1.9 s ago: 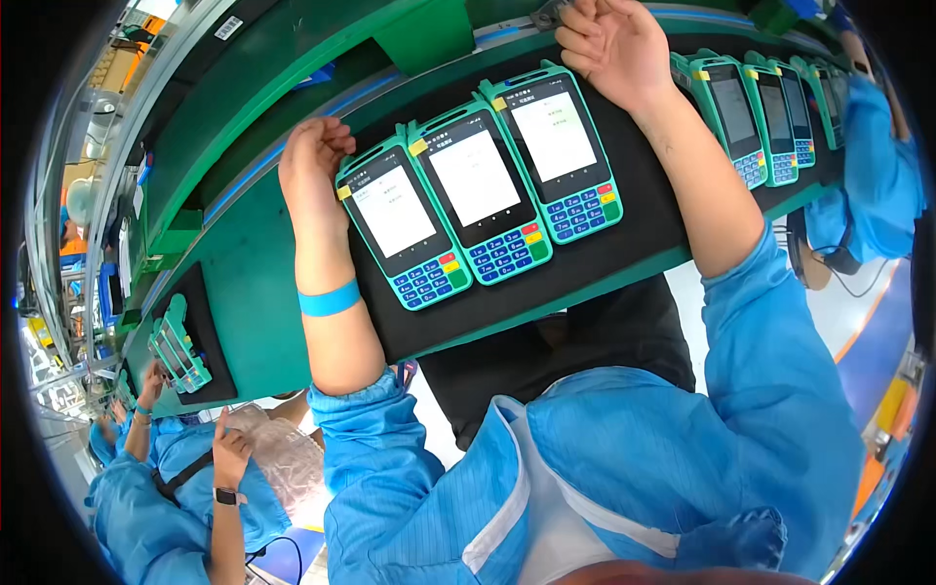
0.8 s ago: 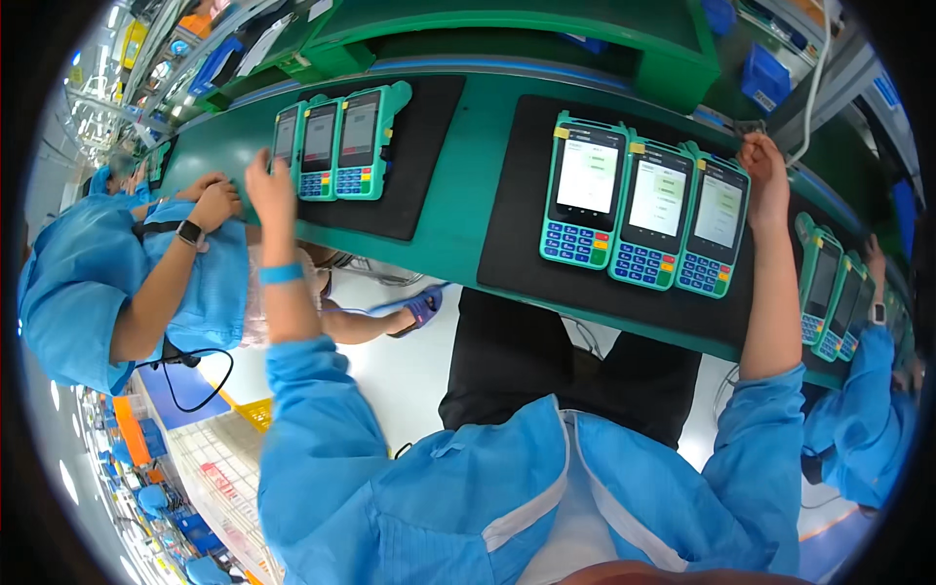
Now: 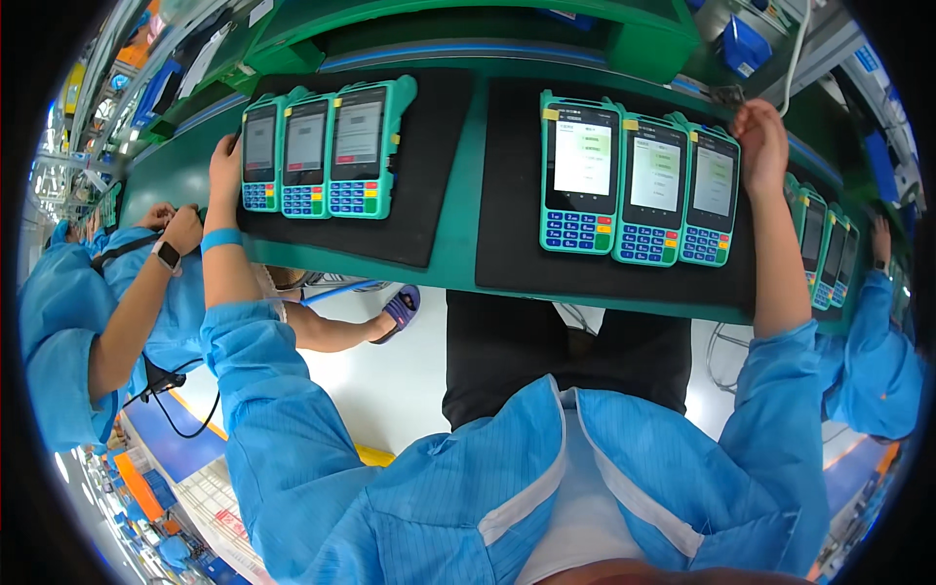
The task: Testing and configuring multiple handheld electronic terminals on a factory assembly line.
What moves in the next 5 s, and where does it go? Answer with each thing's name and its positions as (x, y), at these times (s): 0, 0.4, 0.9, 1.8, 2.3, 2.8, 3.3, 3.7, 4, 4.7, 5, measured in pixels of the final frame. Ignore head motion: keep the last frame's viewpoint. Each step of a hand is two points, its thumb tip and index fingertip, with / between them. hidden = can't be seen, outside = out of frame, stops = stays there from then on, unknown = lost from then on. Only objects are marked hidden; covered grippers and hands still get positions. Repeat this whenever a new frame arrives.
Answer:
black mat carrying three green terminals: (307, 158) (333, 168) (307, 163) (396, 156) (407, 148) (396, 149) stops
left hand: (242, 138)/(237, 136) (261, 156)/(253, 151) (248, 161)/(241, 151) (314, 153)/(293, 136) (305, 82)/(313, 72) (335, 97)/(362, 81) (343, 140)/(363, 80) (330, 77)/(357, 71) (340, 71)/(361, 75) (334, 54)/(356, 74) (336, 54)/(358, 74)
right hand: (757, 106)/(745, 99) (575, 261)/(568, 236) (442, 256)/(444, 205) (536, 263)/(544, 226) (519, 110)/(536, 61) (474, 83)/(474, 53) (470, 109)/(473, 43) (476, 141)/(448, 60) (467, 131)/(436, 100) (443, 157)/(420, 147) (453, 135)/(435, 130)

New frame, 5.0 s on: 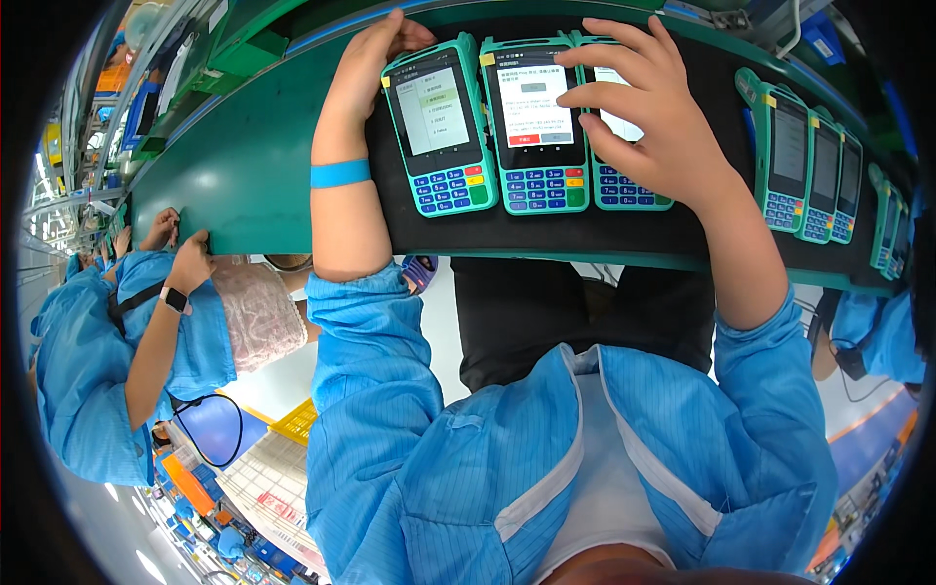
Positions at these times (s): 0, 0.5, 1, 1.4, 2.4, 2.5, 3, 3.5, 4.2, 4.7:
left hand: (392, 14)/(420, 38) (426, 74)/(438, 45) (415, 60)/(436, 46) (410, 48)/(440, 36) (413, 41)/(443, 37) (412, 42)/(442, 38) (413, 42)/(442, 38) (415, 42)/(442, 37) (388, 36)/(417, 24) (363, 23)/(377, 22)
right hand: (597, 115)/(576, 107) (616, 98)/(604, 86) (657, 76)/(627, 20) (646, 78)/(614, 30) (609, 143)/(590, 134) (604, 148)/(588, 141) (598, 128)/(579, 97) (598, 123)/(582, 84) (645, 34)/(630, 21) (649, 31)/(635, 17)

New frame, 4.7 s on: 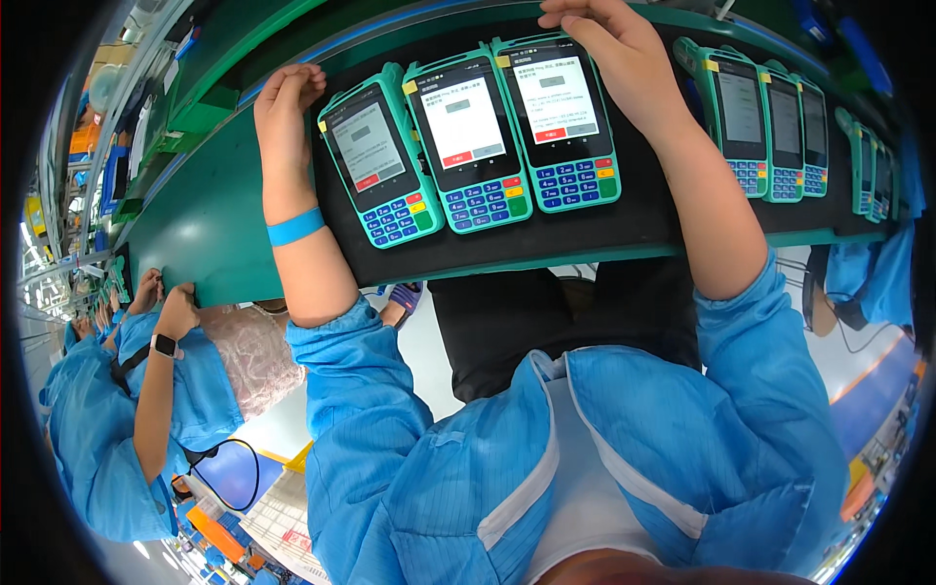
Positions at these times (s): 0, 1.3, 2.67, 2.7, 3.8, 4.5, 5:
left hand: (300, 70)/(313, 66) (292, 83)/(301, 81) (311, 74)/(325, 73) (312, 73)/(325, 72) (378, 170)/(385, 74) (369, 126)/(376, 70) (378, 117)/(381, 71)
right hand: (566, 23)/(550, 12) (561, 39)/(533, 26) (554, 113)/(501, 67) (546, 116)/(499, 81) (560, 145)/(526, 145) stops

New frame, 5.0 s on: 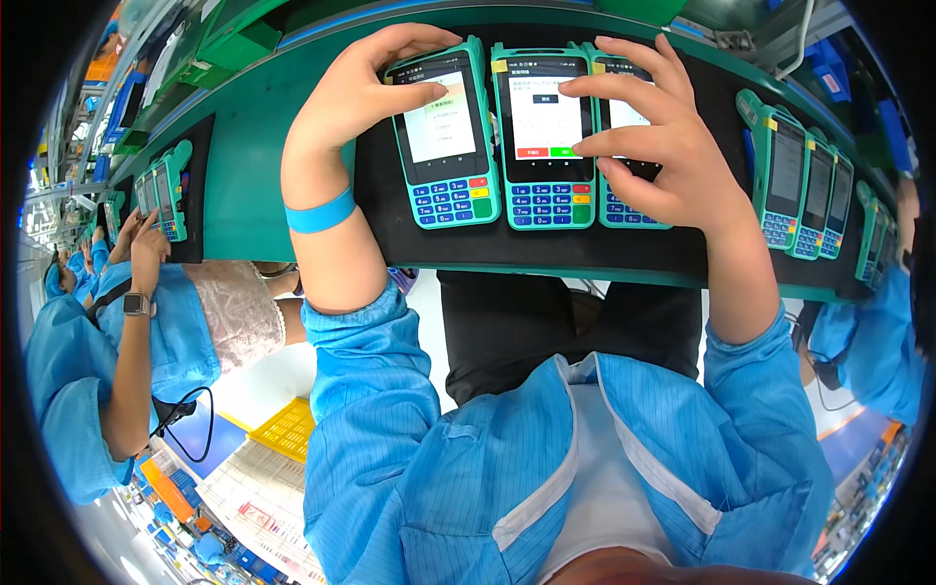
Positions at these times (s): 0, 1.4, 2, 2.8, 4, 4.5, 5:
black mat carrying three green terminals: (546, 139) (546, 139) (546, 139) (546, 139) (559, 134) (596, 149) (774, 184)
left hand: (438, 90)/(451, 43) (439, 81)/(459, 40) (397, 23)/(392, 22) (379, 46)/(357, 61) (357, 53)/(333, 71) (366, 86)/(357, 98) (603, 90)/(557, 57)
right hand: (624, 159)/(597, 153) (632, 140)/(607, 127) (673, 81)/(649, 50) (666, 71)/(648, 45) (695, 133)/(647, 109) (715, 167)/(685, 128) (832, 202)/(809, 173)

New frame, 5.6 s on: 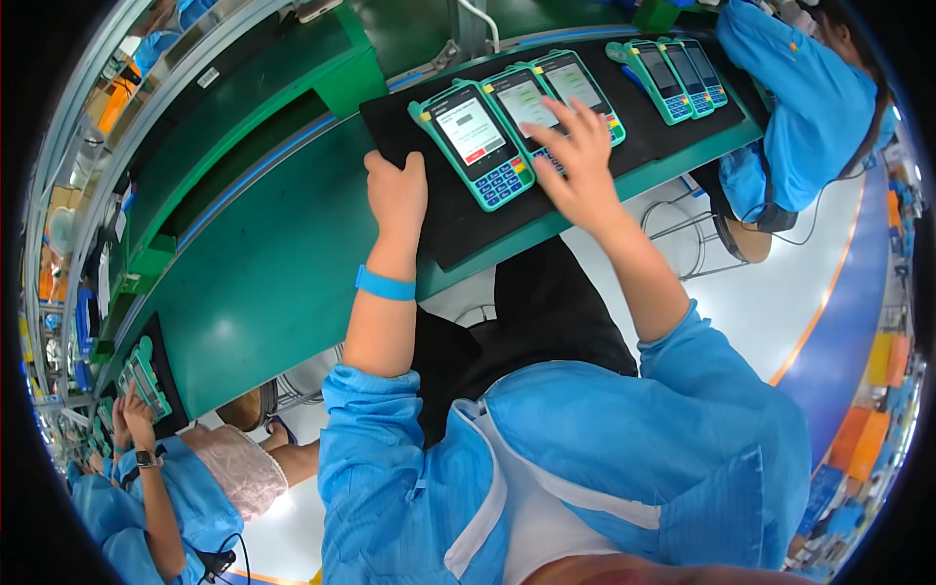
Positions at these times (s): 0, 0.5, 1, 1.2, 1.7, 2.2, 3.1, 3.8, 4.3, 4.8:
black mat carrying three green terminals: (143, 383) (143, 383) (143, 383) (143, 383) (214, 318) (211, 316) (297, 261) (300, 254) stops
left hand: (412, 152)/(377, 152) (420, 156)/(381, 154) (424, 155)/(384, 152) (418, 207)/(384, 183) (319, 357)/(286, 332) (304, 347)/(282, 329) (438, 264)/(420, 248) (316, 284)/(294, 262) (315, 291)/(301, 273) (284, 309)/(262, 290)
right hand: (539, 163)/(531, 129) (507, 184)/(497, 142) (508, 182)/(501, 142) (510, 182)/(500, 139) (504, 186)/(495, 139) (482, 155)/(481, 112) (546, 180)/(556, 127) (558, 179)/(554, 143) (550, 185)/(544, 144) (558, 181)/(566, 135)

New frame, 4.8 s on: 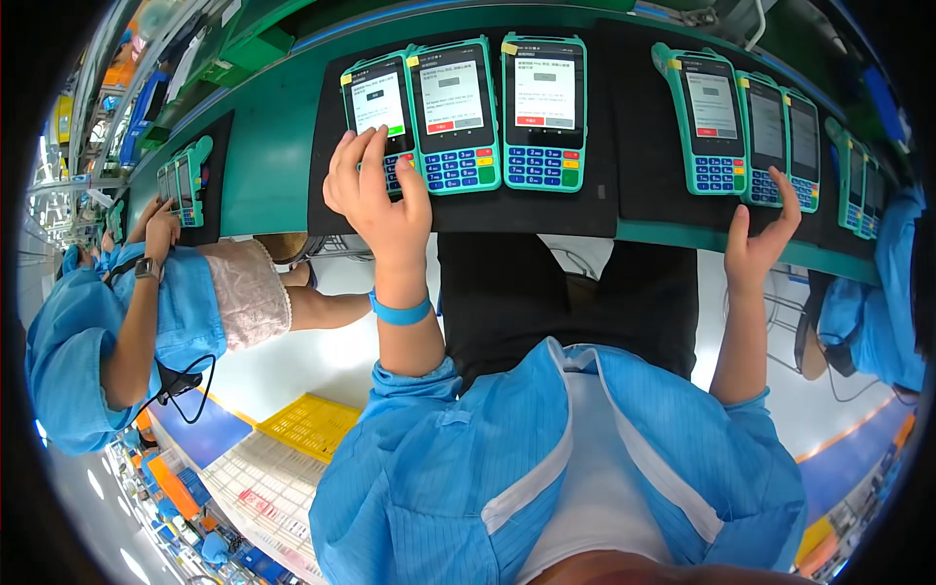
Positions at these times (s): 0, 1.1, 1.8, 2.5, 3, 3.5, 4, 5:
left hand: (400, 164)/(385, 130) (490, 171)/(474, 121) (553, 135)/(543, 85) (476, 113)/(455, 74) (412, 115)/(389, 87) (300, 167)/(286, 163) (310, 170)/(297, 165) (294, 149)/(309, 166)
right hand: (743, 205)/(779, 176) (743, 206)/(774, 176) (745, 208)/(767, 178) (746, 209)/(767, 179) (747, 208)/(769, 180) (716, 201)/(737, 149) (708, 181)/(734, 132) (741, 226)/(768, 203)

